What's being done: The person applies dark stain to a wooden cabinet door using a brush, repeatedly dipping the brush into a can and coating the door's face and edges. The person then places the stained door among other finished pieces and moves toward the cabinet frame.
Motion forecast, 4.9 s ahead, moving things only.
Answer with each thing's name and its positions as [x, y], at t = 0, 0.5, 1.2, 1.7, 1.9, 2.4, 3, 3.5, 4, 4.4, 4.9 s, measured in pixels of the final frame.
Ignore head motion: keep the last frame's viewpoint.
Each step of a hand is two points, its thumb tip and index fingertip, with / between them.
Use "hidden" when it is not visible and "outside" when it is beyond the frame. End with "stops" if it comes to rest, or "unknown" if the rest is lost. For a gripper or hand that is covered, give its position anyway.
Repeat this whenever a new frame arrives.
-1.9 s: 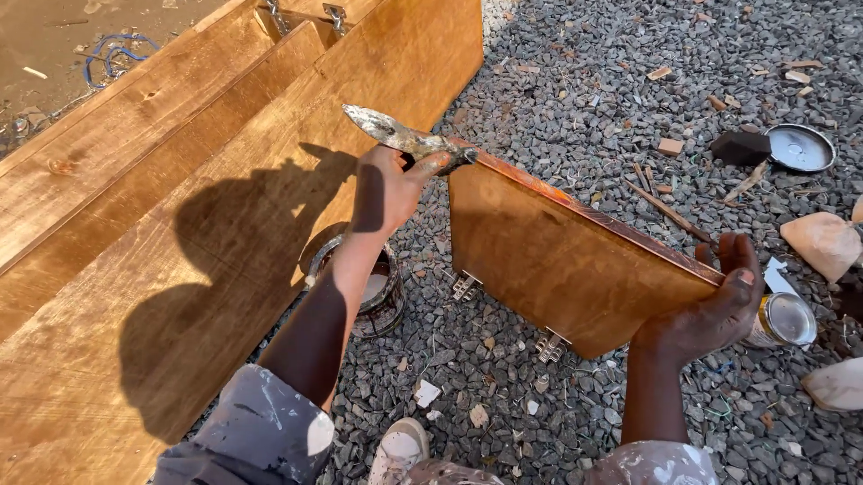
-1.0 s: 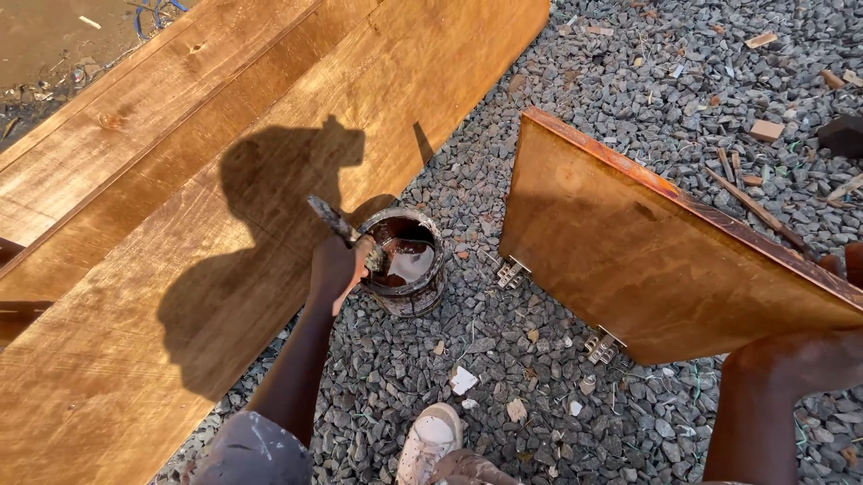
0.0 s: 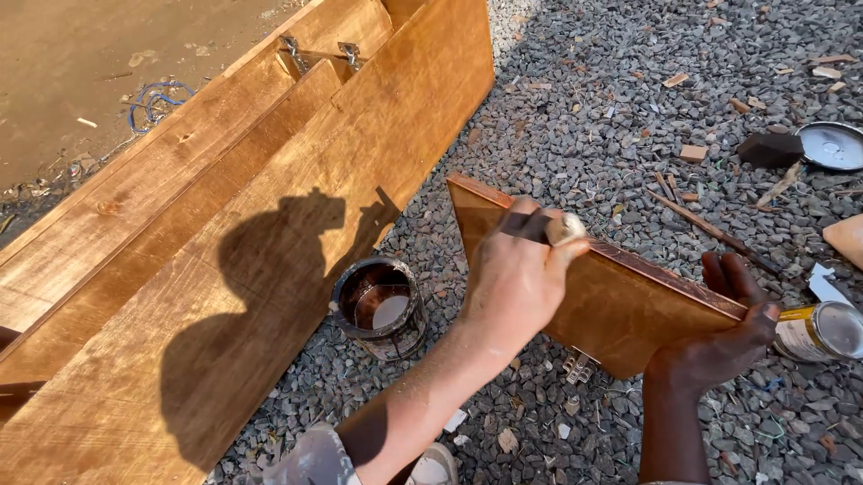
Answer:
wooden cabinet door with metal hinges: [593, 294] [584, 284] [580, 283] [552, 264] [612, 294] [584, 285] [551, 282] [536, 290] [565, 298] [525, 287] [577, 280]
worn paintbrush: [566, 229] [451, 141] [451, 136] [793, 335] [561, 191] [546, 119] [376, 119] [415, 270] [449, 278] [505, 332] [312, 279]
left hand: [579, 238]/[560, 241] [477, 162]/[461, 170] [481, 162]/[464, 163] [766, 331]/[785, 306] [614, 224]/[573, 230] [535, 163]/[514, 161] [408, 141]/[394, 147] [424, 267]/[426, 254] [453, 279]/[467, 292] [485, 309]/[508, 317] [340, 283]/[336, 299]
right hand: [772, 321]/[733, 256] [777, 324]/[734, 261] [763, 311]/[736, 254] [762, 300]/[718, 274] [776, 299]/[705, 262] [747, 315]/[691, 263] [752, 338]/[704, 274] [679, 332]/[656, 294] [717, 337]/[729, 328] [523, 258]/[558, 236] [717, 260]/[707, 263]

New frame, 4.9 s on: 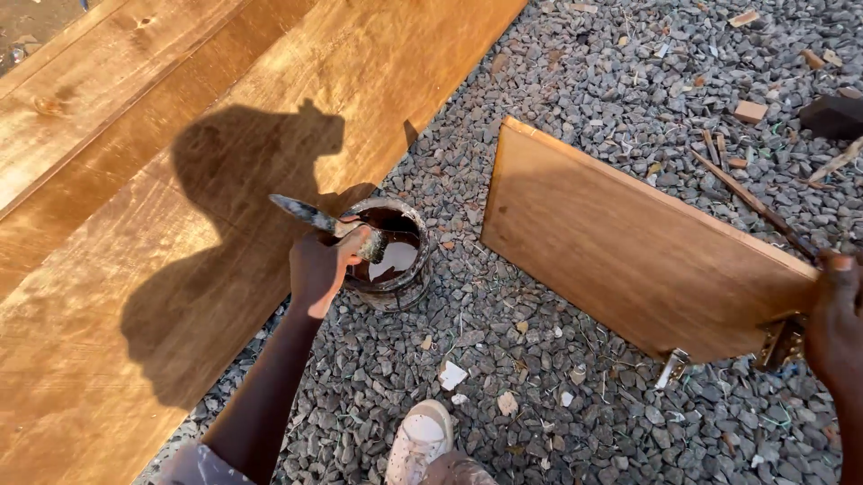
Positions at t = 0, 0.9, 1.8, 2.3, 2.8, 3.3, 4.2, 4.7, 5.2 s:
wooden cabinet door with metal hinges: [645, 256] [650, 242] [699, 234] [663, 234] [693, 257] [659, 252] [645, 266] [596, 248] [648, 272]
worn paintbrush: [330, 226] [413, 232] outside outside [515, 126] [473, 88] [578, 75] [839, 227] [493, 130]
left hand: [364, 234]/[357, 252] [443, 243]/[446, 221] outside outside/[862, 251] [531, 147]/[509, 147] [505, 114]/[485, 119] [564, 123]/[550, 112] [854, 279]/[813, 265] [523, 147]/[507, 134]
right hand: [852, 258]/[824, 256] outside outside outside outside outside outside [832, 350]/outside outside

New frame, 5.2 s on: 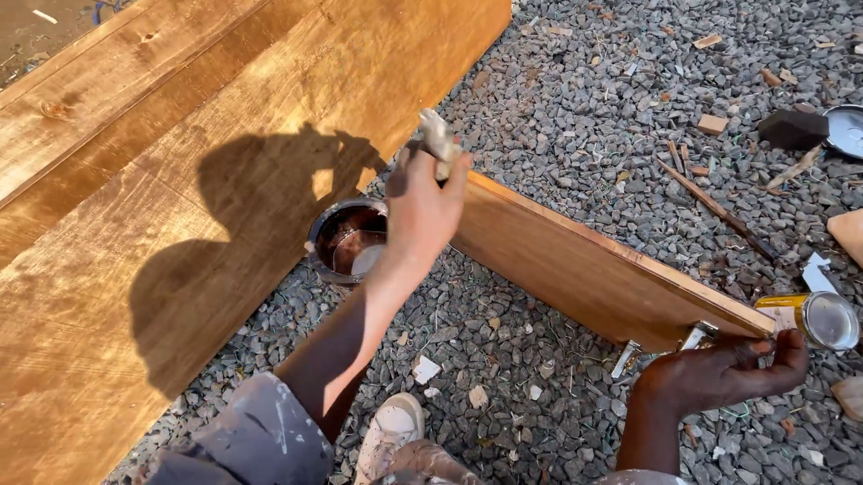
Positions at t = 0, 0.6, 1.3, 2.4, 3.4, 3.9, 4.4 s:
wooden cabinet door with metal hinges: [593, 276] [581, 280] [719, 177] [686, 208] [687, 213] [658, 217] [652, 219]
worn paintbrush: [438, 145] [525, 173] [311, 231] [273, 249] [798, 191] outside [516, 114]
left hand: [465, 160]/[452, 149] [544, 197]/[528, 199] [340, 243]/[334, 231] [302, 256]/[300, 268] [797, 233]/[802, 187] outside [534, 130]/[522, 110]
right hand: [780, 351]/[794, 332] [749, 349]/[781, 338] [709, 143]/[674, 134] [611, 191]/[602, 189] [788, 255]/[757, 270] [764, 256]/[738, 262] [775, 263]/[741, 270]

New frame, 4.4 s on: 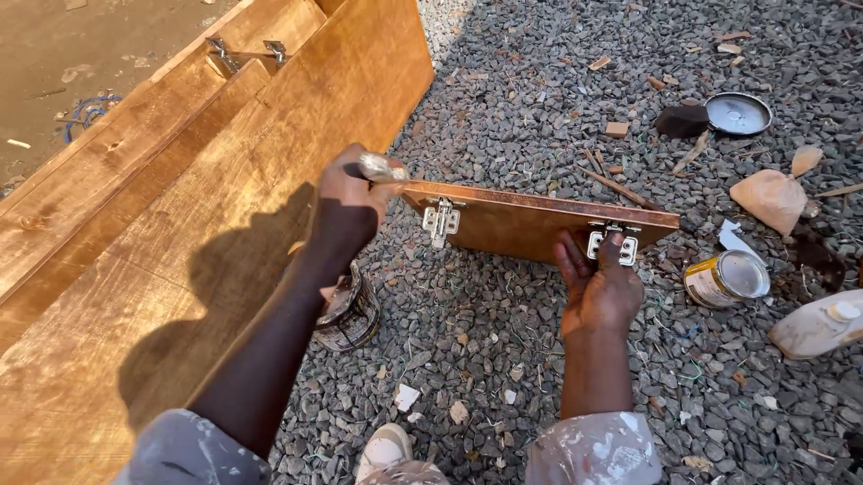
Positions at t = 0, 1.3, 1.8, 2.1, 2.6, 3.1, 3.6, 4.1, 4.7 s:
wooden cabinet door with metal hinges: [529, 226] [537, 235] [516, 231] [524, 228] [502, 216] [527, 228] [503, 230] [504, 236] [508, 270]
worn paintbrush: [382, 171] [278, 282] [326, 238] [455, 181] [585, 220] [366, 177] [739, 203] [459, 92] [712, 258]
left hand: [399, 180]/[387, 167] [295, 293]/[288, 297] [360, 254]/[366, 216] [490, 200]/[491, 177] [574, 224]/[578, 215] [381, 193]/[376, 183] [667, 225]/[674, 208] [467, 143]/[455, 131] [676, 292]/[669, 269]
right hand: [621, 239]/[608, 251] [619, 237]/[598, 240] [603, 231]/[592, 228] [612, 231]/[602, 235] [609, 238]/[606, 235] [615, 235]/[606, 239] [604, 237]/[592, 241] [588, 247]/[579, 249] [577, 324]/[567, 336]

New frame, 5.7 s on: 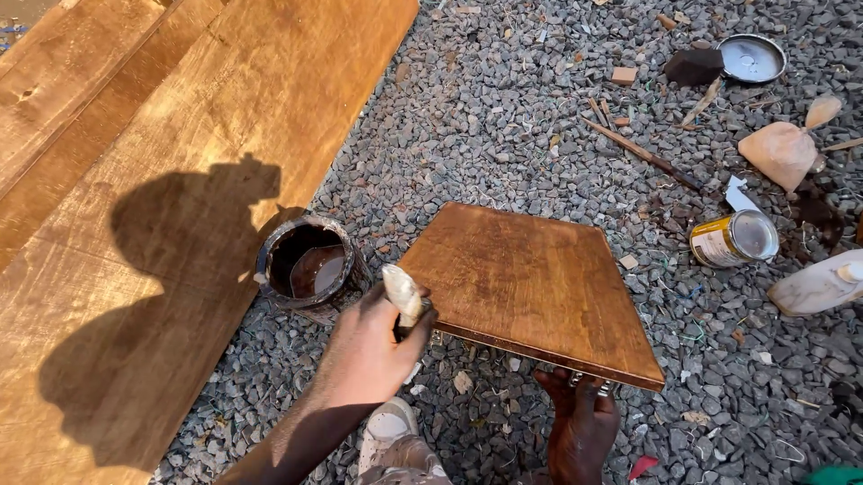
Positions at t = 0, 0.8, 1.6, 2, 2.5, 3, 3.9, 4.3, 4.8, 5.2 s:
wooden cabinet door with metal hinges: [529, 290] [591, 205] [536, 242] [536, 241] [533, 260] [547, 264] [525, 221] [527, 280] [536, 291] [532, 292]
worn paintbrush: [405, 299] [237, 397] [431, 318] [430, 293] [379, 282] [370, 270] [363, 255] [396, 225] [405, 236] [402, 236]
left hand: [427, 322]/[422, 307] [302, 392]/[294, 361] [457, 329]/[413, 277] [414, 313]/[402, 254] [395, 308]/[406, 280] [406, 301]/[403, 284] [394, 258]/[387, 267] [409, 240]/[396, 259] stops
right hand: [598, 376]/[575, 369] [712, 200]/[703, 207] [525, 165]/[533, 192] [512, 218]/[524, 165] [532, 203]/[505, 212] [485, 219]/[501, 172] [572, 135]/[591, 136] [566, 190]/[587, 201] [564, 206]/[576, 215] [554, 213]/[572, 221]

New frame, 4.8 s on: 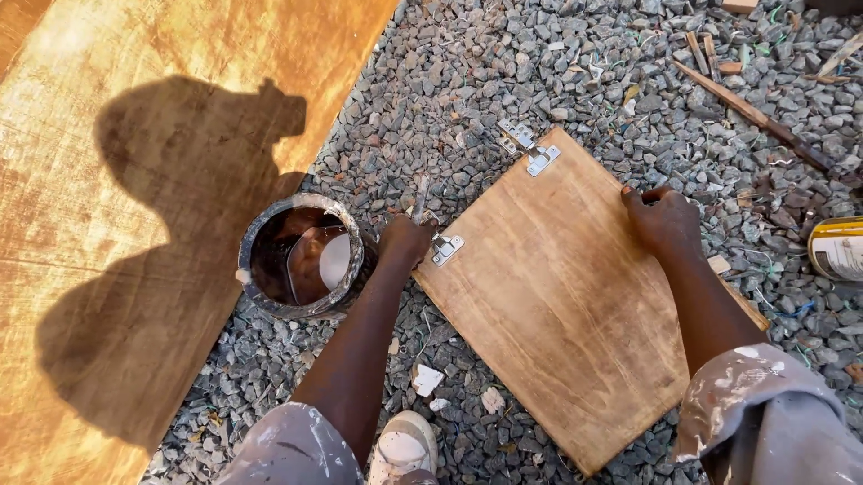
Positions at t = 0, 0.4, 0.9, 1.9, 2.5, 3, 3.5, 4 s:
wooden cabinet door with metal hinges: [580, 296] [575, 297] [572, 300] [832, 479] hidden hidden hidden hidden
worn paintbrush: [419, 209] [416, 209] [418, 213] [443, 260] hidden hidden hidden hidden
left hand: [432, 225]/[415, 239] [430, 223]/[414, 237] [430, 225]/[413, 237] [493, 282]/[467, 267] unknown
right hand: [634, 190]/[646, 200] [618, 197]/[638, 206] [615, 206]/[633, 212] outside unknown

